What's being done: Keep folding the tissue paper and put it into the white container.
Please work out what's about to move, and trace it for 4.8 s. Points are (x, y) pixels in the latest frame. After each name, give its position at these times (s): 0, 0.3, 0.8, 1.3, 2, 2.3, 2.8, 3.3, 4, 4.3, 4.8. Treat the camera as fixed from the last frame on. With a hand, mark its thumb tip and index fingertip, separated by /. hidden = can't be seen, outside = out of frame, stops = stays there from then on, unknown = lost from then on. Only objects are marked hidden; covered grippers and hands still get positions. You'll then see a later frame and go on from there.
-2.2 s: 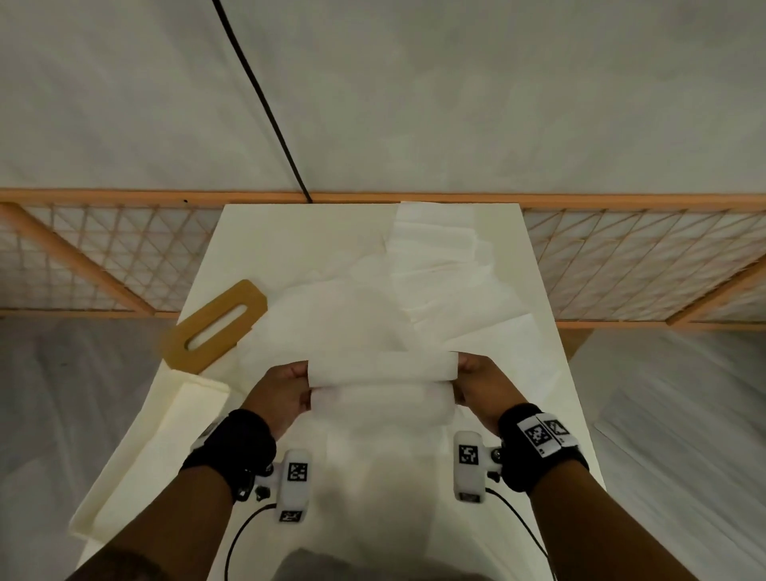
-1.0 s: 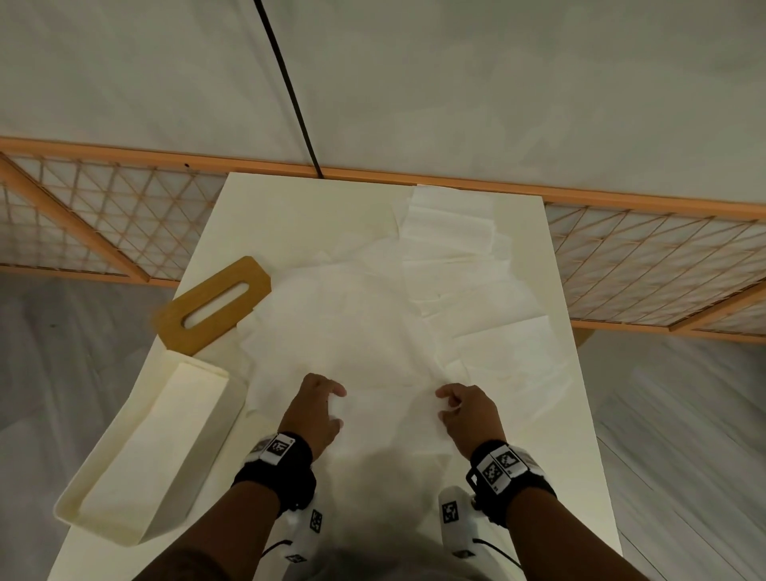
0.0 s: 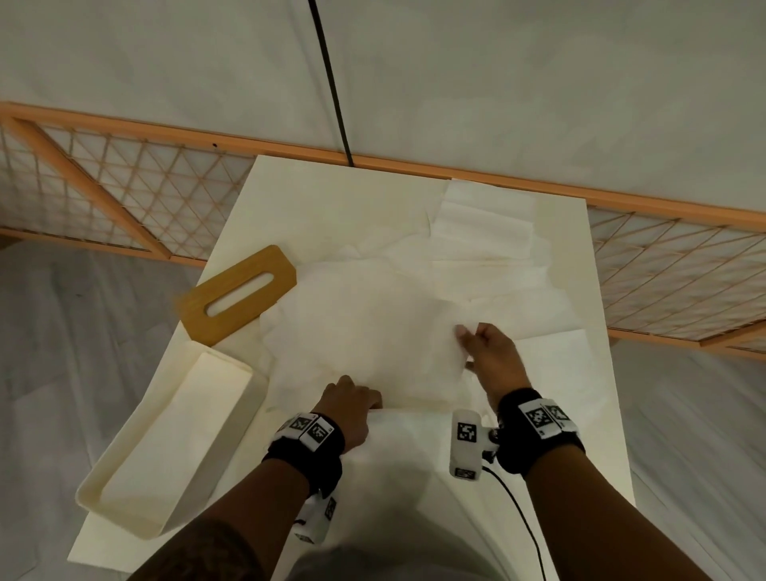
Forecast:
white tissue sheet: (385, 335) (406, 336) (425, 377) (416, 372) (415, 387) (415, 386) (418, 400) (410, 446) (414, 438) stops
white tissue sheet: hidden hidden hidden hidden hidden hidden hidden hidden (376, 323) (374, 323) (422, 341)
left hand: (356, 421)/(375, 415) (362, 418)/(376, 396) (389, 343)/(398, 339) (368, 361)/(376, 346) (358, 365)/(368, 355) (355, 359)/(369, 356) (360, 366)/(369, 367) (359, 435)/(362, 428) (365, 420)/(374, 387) (362, 420)/(373, 387) (360, 319)/(369, 334)
right hand: (453, 326)/(462, 340) (443, 351)/(445, 342) (459, 357)/(445, 346) (465, 367)/(454, 355) (487, 383)/(464, 359) (488, 366)/(469, 348) (468, 387)/(478, 367) (465, 447)/(479, 434) (450, 361)/(463, 356) (429, 318)/(442, 321) (465, 335)/(443, 329)

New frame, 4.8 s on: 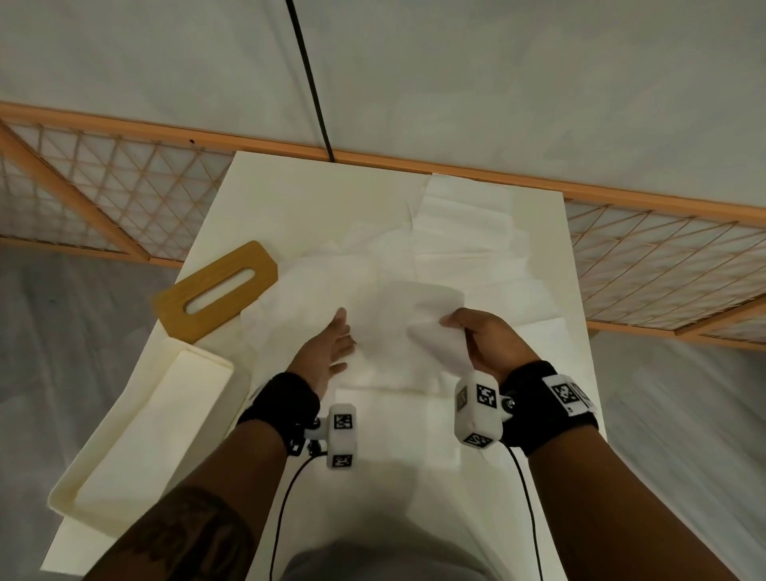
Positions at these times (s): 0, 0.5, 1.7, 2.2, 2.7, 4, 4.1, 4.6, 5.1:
white tissue sheet: (405, 329) (422, 357) (410, 367) (400, 431) (402, 426) (409, 443) stops
white tissue sheet: hidden hidden hidden hidden (354, 321) (434, 363) (426, 362) (391, 371) (403, 367)
left hand: (342, 311)/(353, 327) (378, 328)/(377, 331) (352, 345)/(360, 348) (346, 426)/(357, 417) (348, 420)/(355, 410) (378, 309)/(396, 324) (393, 324)/(392, 327) (370, 359)/(356, 338) (353, 353)/(358, 343)
right hand: (446, 323)/(424, 317) (482, 339)/(459, 337) (483, 334)/(457, 342) (462, 445)/(453, 433) (456, 429)/(451, 424) (481, 348)/(486, 347) (476, 346)/(480, 346) (434, 365)/(435, 367) (462, 361)/(448, 328)

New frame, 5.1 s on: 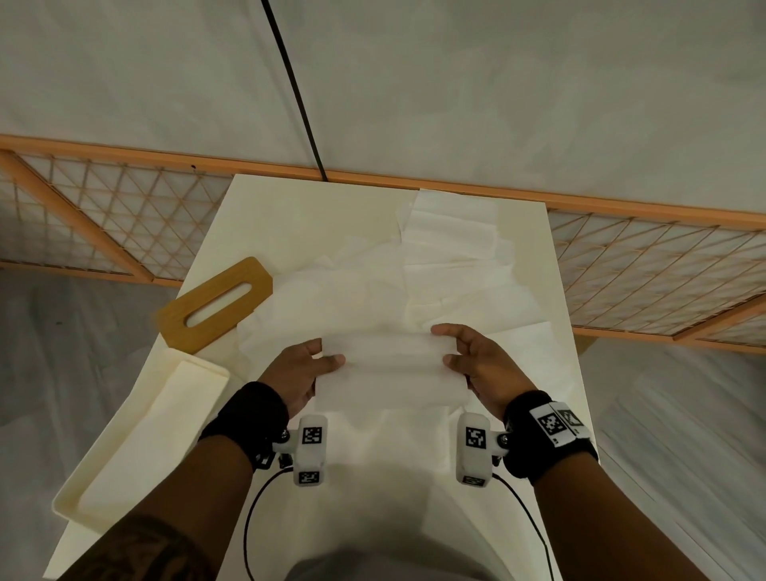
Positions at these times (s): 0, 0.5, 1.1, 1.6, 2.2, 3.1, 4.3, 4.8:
white tissue sheet: (390, 370) (388, 366) (390, 425) (394, 430) (381, 435) (381, 435) (381, 435) hidden
white tissue sheet: hidden hidden hidden (337, 332) (337, 332) (388, 355) (400, 380) (388, 430)
left hand: (343, 358)/(348, 350) (328, 364)/(345, 363) (344, 421)/(349, 414) (344, 426)/(349, 419) (345, 427)/(344, 417) (339, 307)/(341, 311) (337, 376)/(353, 374) (343, 423)/(349, 414)
right hand: (447, 363)/(433, 332) (457, 364)/(435, 335) (441, 421)/(449, 398) (445, 427)/(455, 409) (374, 346)/(386, 331) (426, 319)/(424, 326) (471, 374)/(448, 370) (463, 437)/(446, 427)

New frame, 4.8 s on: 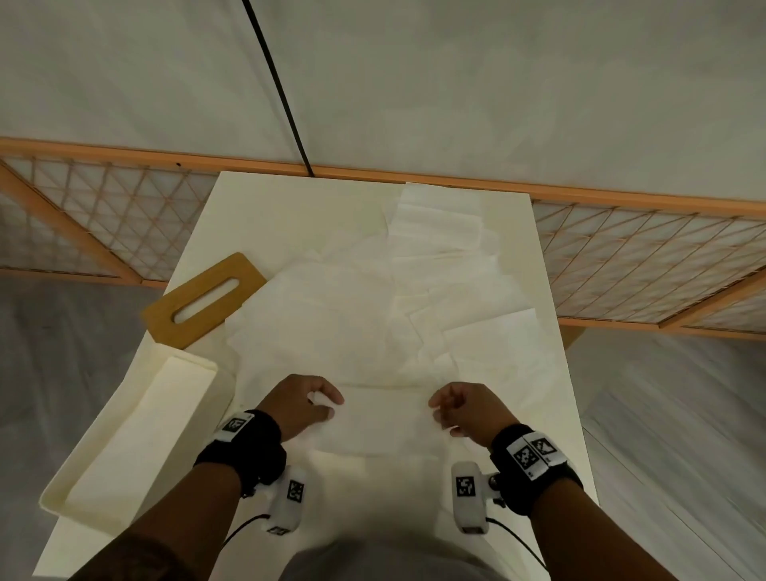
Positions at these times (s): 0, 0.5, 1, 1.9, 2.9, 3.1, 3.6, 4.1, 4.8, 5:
white tissue sheet: hidden (326, 321) (326, 321) (389, 346) (390, 388) (392, 399) (379, 420) (375, 430) stops
left hand: (332, 412)/(338, 403) (335, 415)/(337, 404) (337, 415)/(337, 402) (322, 322)/(343, 336) (336, 378)/(350, 376) (337, 370)/(354, 379) (324, 414)/(330, 411) (345, 396)/(329, 394) (347, 406)/(340, 383) (347, 410)/(343, 392)
right hand: (451, 422)/(434, 413) (439, 413)/(429, 410) (371, 327)/(396, 319) (434, 331)/(407, 327) (457, 379)/(436, 370) (459, 373)/(432, 377) (432, 420)/(434, 414) (417, 369)/(418, 372) (368, 304)/(374, 325) (379, 303)/(382, 318)

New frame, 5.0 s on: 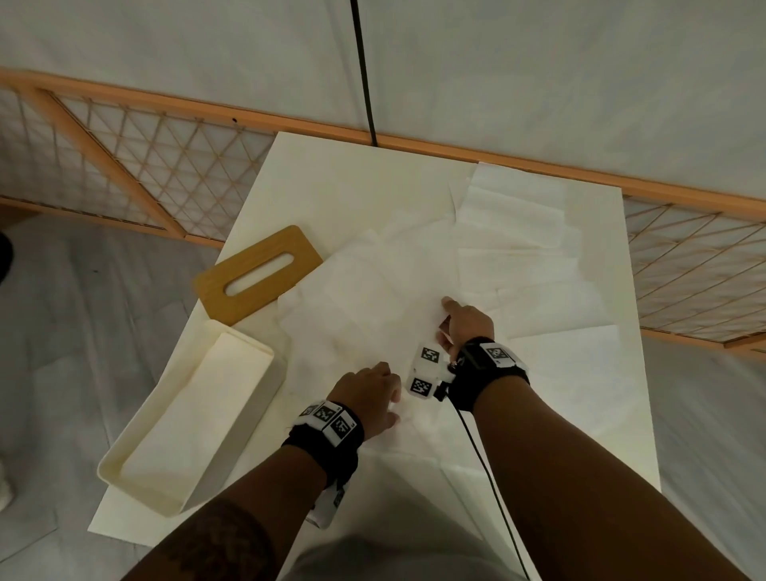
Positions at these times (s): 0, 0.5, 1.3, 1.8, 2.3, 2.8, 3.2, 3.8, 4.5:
white tissue sheet: (383, 302) (423, 318) (446, 383) (443, 402) (424, 432) (430, 420) (456, 432) (440, 388) (369, 339)
left hand: (401, 412)/(397, 392) (382, 339)/(395, 350) (407, 363)/(414, 356) (381, 366)/(400, 383) (379, 424)/(382, 418) (386, 403)/(389, 390) (436, 430)/(447, 400) (456, 402)/(437, 364) (358, 370)/(351, 351)
right hand: (443, 299)/(446, 316) (487, 345)/(480, 326) (513, 399)/(496, 378) (533, 412)/(508, 398) (490, 443)/(502, 428) (491, 425)/(497, 413) (504, 420)/(513, 413) (503, 356)/(447, 362) (393, 317)/(409, 296)

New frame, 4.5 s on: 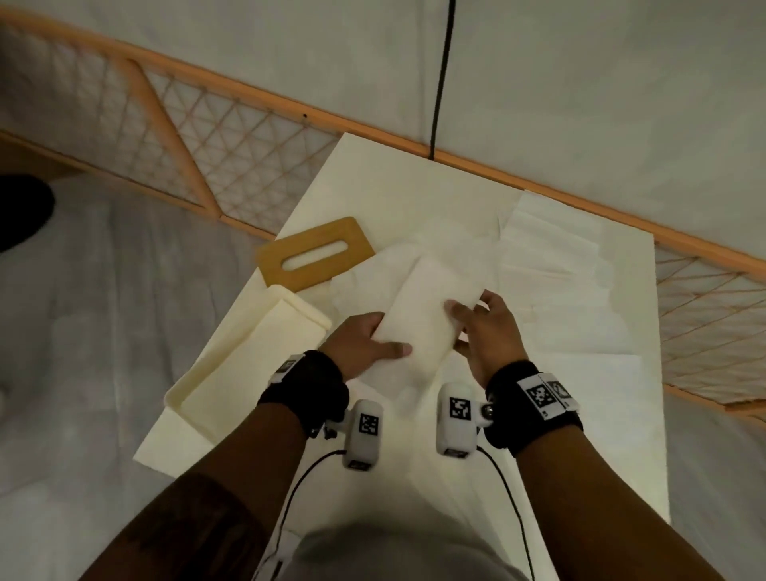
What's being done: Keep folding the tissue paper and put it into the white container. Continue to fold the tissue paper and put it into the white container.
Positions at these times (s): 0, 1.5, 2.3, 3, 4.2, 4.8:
white tissue sheet: (419, 326) (251, 370) stops
white tissue sheet: hidden (419, 339) (419, 339) (459, 380) (462, 418) (454, 411)
left hand: (412, 349)/(404, 333) (397, 350)/(394, 335) (474, 380)/(459, 369) (454, 349)/(454, 368) (424, 396)/(431, 391) (422, 384)/(436, 376)
right hand: (450, 307)/(464, 291) (475, 387)/(470, 380) (497, 384)/(493, 394) (522, 389)/(506, 377) (529, 397)/(523, 393) (463, 321)/(475, 316)

